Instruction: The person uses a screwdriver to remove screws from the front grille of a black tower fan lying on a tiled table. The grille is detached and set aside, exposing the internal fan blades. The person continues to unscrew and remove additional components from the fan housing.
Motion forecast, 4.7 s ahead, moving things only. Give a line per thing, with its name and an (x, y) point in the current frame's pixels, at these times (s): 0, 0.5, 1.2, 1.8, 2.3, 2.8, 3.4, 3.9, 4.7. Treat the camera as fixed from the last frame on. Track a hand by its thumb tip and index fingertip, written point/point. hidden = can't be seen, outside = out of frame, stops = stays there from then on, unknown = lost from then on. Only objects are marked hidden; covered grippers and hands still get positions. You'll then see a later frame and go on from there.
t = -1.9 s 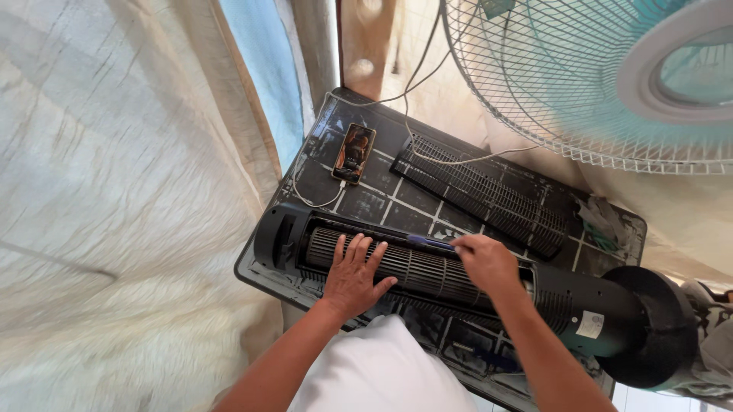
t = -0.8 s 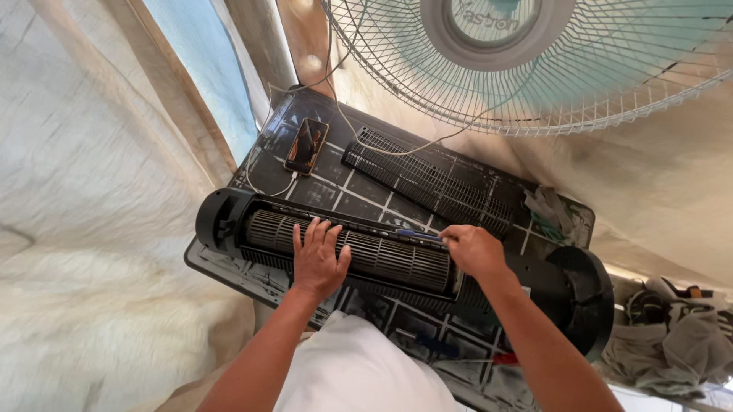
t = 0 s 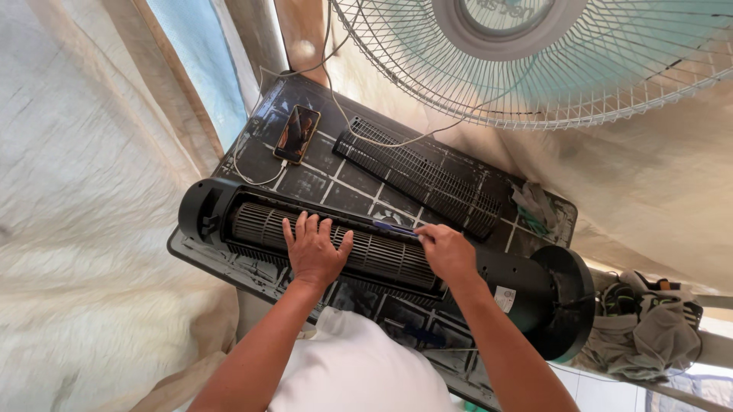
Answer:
blue toothbrush: (396, 229) (416, 237) (463, 245) (453, 249) (466, 233) (463, 241) (469, 239) (460, 230) (450, 243)
left hand: (349, 234)/(327, 221) (355, 250)/(324, 222) (356, 257)/(324, 220) stops
right hand: (424, 237)/(419, 233) (443, 247)/(439, 245) (489, 254)/(484, 251) (479, 251)/(476, 249) (489, 234)/(486, 233) (490, 242)/(488, 241) (493, 236)/(494, 237) (486, 228)/(488, 228) (477, 245)/(475, 246)

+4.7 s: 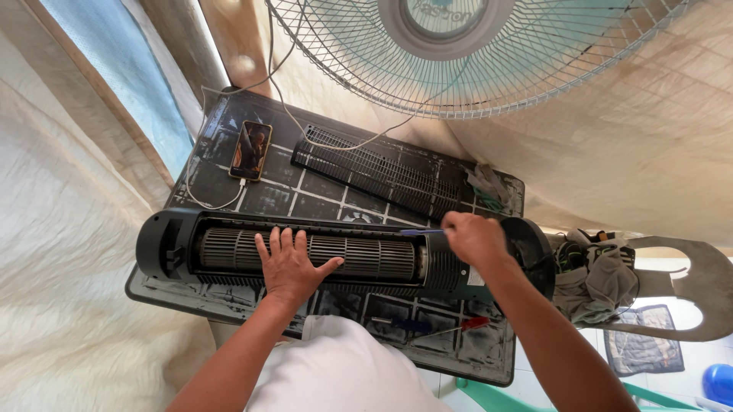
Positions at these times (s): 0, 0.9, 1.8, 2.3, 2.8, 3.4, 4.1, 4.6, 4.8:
blue toothbrush: (424, 232) (359, 230) (372, 224) (345, 222) (283, 218) (253, 217) (233, 209) (221, 241) (236, 233)
left hand: (341, 262)/(299, 233) (338, 262)/(296, 232) (304, 264)/(276, 228) (294, 265)/(274, 231) (293, 265)/(273, 231) (292, 263)/(273, 229) (293, 264)/(272, 232) (289, 268)/(277, 229) (287, 273)/(280, 235)
right hand: (449, 230)/(446, 230) (387, 229)/(386, 229) (396, 222)/(396, 221) (363, 217)/(364, 214) (303, 216)/(305, 214) (267, 211)/(270, 209) (249, 214)/(253, 225) (231, 245)/(238, 245) (231, 248)/(238, 251)

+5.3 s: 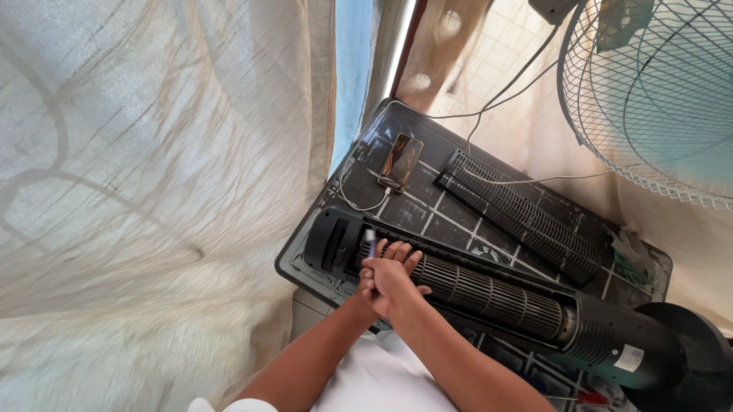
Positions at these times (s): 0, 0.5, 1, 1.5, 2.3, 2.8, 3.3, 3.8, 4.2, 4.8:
blue toothbrush: (371, 250) (361, 244) (403, 243) (397, 240) (483, 275) (462, 261) (464, 270) (486, 275) (499, 282) (511, 287)
left hand: (425, 295)/(420, 247) (421, 288)/(421, 251) (402, 286)/(390, 250) (399, 287)/(393, 255) (398, 285)/(390, 255) (397, 285)/(389, 255) (416, 283)/(391, 251) (417, 283)/(400, 243) (418, 287)/(400, 250) (416, 290)/(400, 252)
right hand: (432, 292)/(424, 243) (436, 290)/(426, 247) (424, 249)/(421, 248) (422, 250)/(419, 247) (505, 282)/(502, 280) (488, 271)/(487, 268) (491, 282)/(489, 280) (513, 287)/(511, 283) (529, 294)/(523, 292) (539, 299)/(536, 297)

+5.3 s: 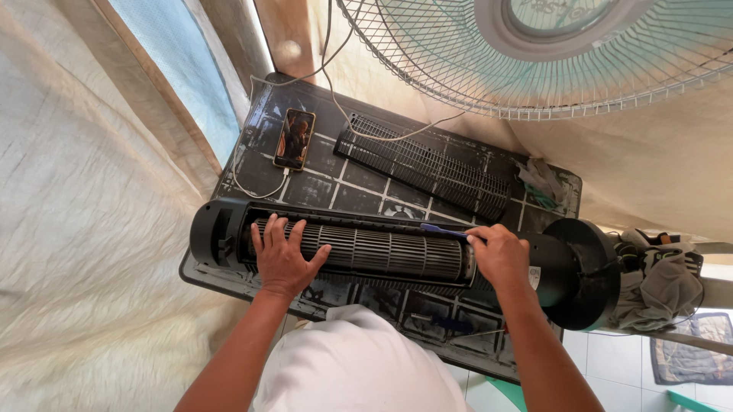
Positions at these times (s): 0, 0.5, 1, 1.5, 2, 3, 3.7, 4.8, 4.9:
blue toothbrush: (444, 231) (451, 230) (473, 229) (483, 233) (517, 229) (480, 234) (472, 230) (475, 271) (476, 291)
left hand: (327, 246)/(301, 222) (327, 245)/(297, 224) (327, 243)/(297, 222) (327, 243)/(298, 222) (325, 242)/(297, 221) (325, 241)/(313, 217) (338, 253)/(314, 209) (339, 254)/(318, 215) (340, 254)/(317, 216)
right hand: (470, 237)/(470, 235) (477, 236)/(480, 234) (497, 236)/(499, 237) (509, 235)/(512, 236) (542, 234)/(544, 233) (506, 247)/(506, 249) (482, 259)/(485, 246) (477, 303)/(484, 286) (479, 328)/(487, 310)

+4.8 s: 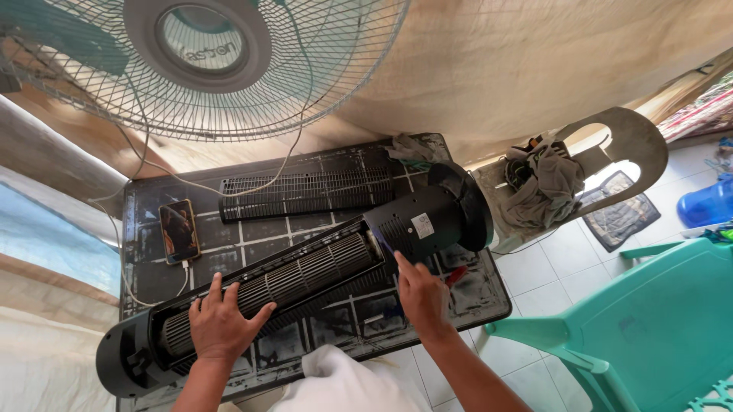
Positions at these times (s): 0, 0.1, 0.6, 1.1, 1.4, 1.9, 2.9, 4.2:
blue toothbrush: (386, 247) (393, 262) (402, 274) (399, 265) (388, 252) (396, 250) (407, 245) (402, 227)
left hand: (271, 307)/(232, 285) (271, 306)/(233, 286) (269, 305)/(232, 284) (265, 301)/(234, 276) (334, 282)/(312, 242) (357, 279)/(334, 231) stops
right hand: (403, 271)/(399, 255) (414, 290)/(409, 272) (419, 299)/(417, 283) (414, 291)/(411, 274) (405, 282)/(402, 264) (412, 279)/(410, 263) (424, 272)/(421, 256) (414, 257)/(414, 242)

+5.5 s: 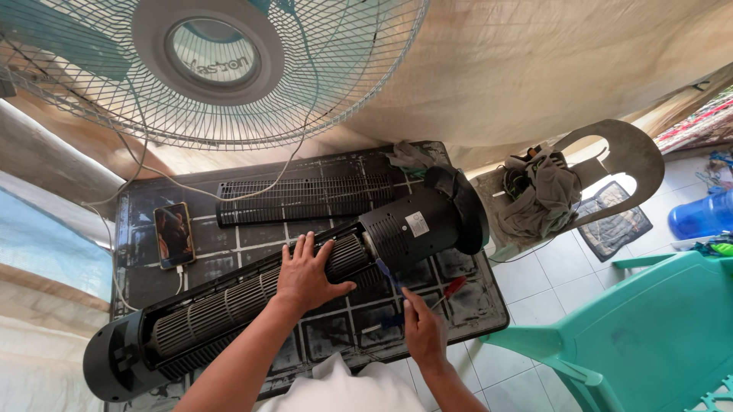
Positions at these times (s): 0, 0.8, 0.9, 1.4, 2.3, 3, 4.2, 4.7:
blue toothbrush: (389, 277) (383, 244) (398, 268) (420, 249) (387, 258) (367, 246) (356, 221) hidden
left hand: (353, 288)/(330, 239) (354, 288)/(330, 238) (354, 288)/(330, 237) (318, 296)/(290, 257) (303, 285)/(296, 247) (326, 278)/(299, 254) stops
right hand: (407, 298)/(404, 284) (398, 270)/(398, 258) (415, 295)/(413, 282) (431, 272)/(432, 259) (409, 274)/(407, 265) (378, 255)/(378, 251) (366, 218)/(370, 216) (352, 214)/(368, 219)

